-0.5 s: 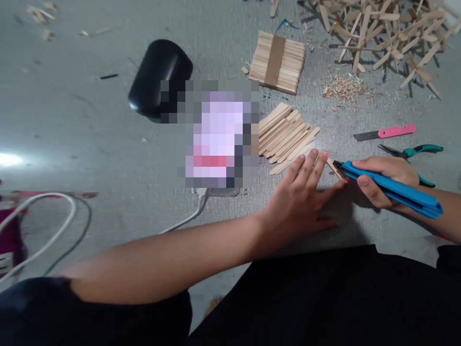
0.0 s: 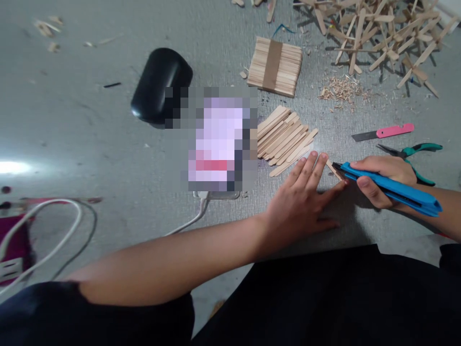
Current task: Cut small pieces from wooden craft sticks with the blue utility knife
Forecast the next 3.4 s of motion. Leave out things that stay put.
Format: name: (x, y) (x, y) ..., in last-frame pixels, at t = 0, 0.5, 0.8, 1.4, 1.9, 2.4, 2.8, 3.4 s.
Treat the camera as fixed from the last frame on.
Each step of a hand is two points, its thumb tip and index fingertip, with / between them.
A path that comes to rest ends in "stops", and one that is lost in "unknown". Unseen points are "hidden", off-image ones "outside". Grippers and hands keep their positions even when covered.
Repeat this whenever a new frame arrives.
blue utility knife: hidden (392, 186) (393, 189) (420, 172) (387, 179) (391, 182) stops

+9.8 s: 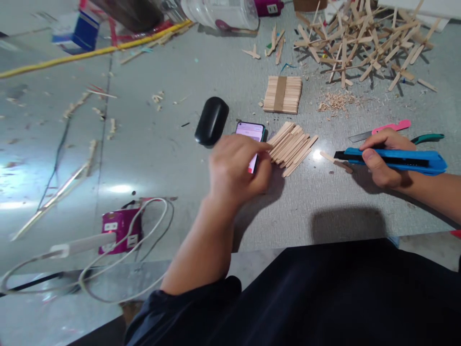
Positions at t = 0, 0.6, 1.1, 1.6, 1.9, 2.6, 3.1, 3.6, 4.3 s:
blue utility knife: (392, 160) (387, 163) (381, 168) (380, 167) (380, 167) (380, 172) (384, 171) (382, 173) (378, 183)
single wooden craft stick: (330, 158) (330, 158) (330, 158) (330, 158) (330, 158) (335, 163) (333, 167) stops
left hand: (267, 158)/(275, 154) (318, 180)/(309, 177) (319, 181)/(308, 173) (324, 187)/(320, 171) (326, 188)/(323, 168) (332, 208)/(343, 175) (332, 209)/(342, 177) unknown
right hand: (359, 154)/(360, 152) (352, 156)/(356, 159) (346, 163)/(352, 165) (346, 164)/(353, 164) (346, 164)/(353, 165) (348, 168)/(351, 168) (349, 168)/(352, 168) (348, 170)/(349, 167) (345, 178)/(348, 175)

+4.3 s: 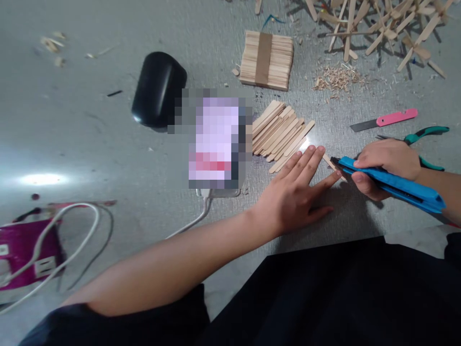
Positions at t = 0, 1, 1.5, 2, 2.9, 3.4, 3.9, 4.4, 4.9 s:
blue utility knife: (389, 184) (390, 182) (385, 190) (384, 189) (398, 155) (404, 159) (401, 164) (394, 168) (386, 187)
single wooden craft stick: (331, 163) (331, 164) (329, 163) (329, 163) (334, 172) (336, 177) (333, 167) (331, 164) (330, 164)
left hand: (327, 206)/(339, 172) (327, 209)/(339, 173) (329, 209)/(341, 172) (329, 208)/(338, 173) (326, 210)/(342, 185) (325, 214)/(340, 193) (327, 214)/(342, 180) (328, 213)/(341, 175) (327, 212)/(338, 176)
right hand: (350, 177)/(353, 172) (349, 176)/(353, 168) (344, 176)/(351, 181) (338, 172)/(348, 174) (356, 149)/(354, 161) (360, 152)/(362, 165) (362, 153)/(362, 161) (351, 161)/(353, 159) (347, 171)/(351, 176)

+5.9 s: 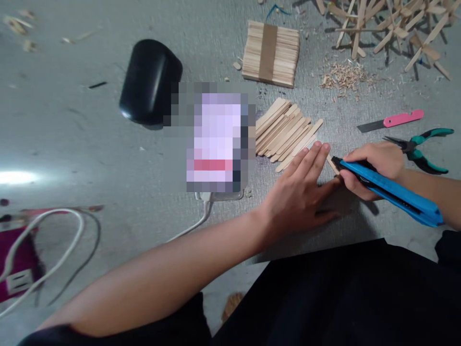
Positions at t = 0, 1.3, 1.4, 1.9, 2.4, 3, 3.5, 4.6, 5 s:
blue utility knife: (389, 189) (388, 195) (389, 198) (381, 199) (386, 203) (370, 207) (364, 209) (385, 192) (381, 196)
right hand: (338, 176)/(344, 171) (347, 178)/(339, 175) (348, 179)/(341, 180) (346, 180)/(345, 186) (344, 181)/(345, 186) (343, 182)/(345, 186) (341, 186)/(326, 177) (343, 180)/(349, 167) (341, 181)/(348, 173)

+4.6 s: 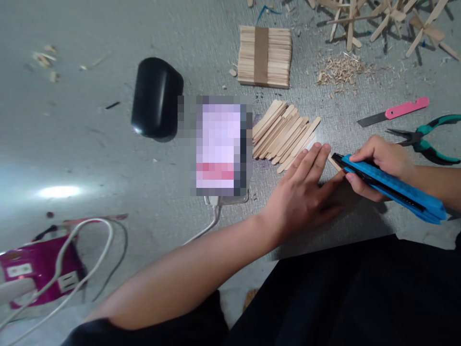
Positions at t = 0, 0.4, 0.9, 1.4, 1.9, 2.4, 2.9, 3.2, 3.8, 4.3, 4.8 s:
blue utility knife: (390, 186) (387, 190) (387, 191) (390, 194) (392, 197) (400, 180) (398, 186) (398, 189) (397, 202) (396, 192) (394, 187)
right hand: (346, 177)/(352, 163) (345, 177)/(350, 169) (344, 178)/(349, 174) unknown

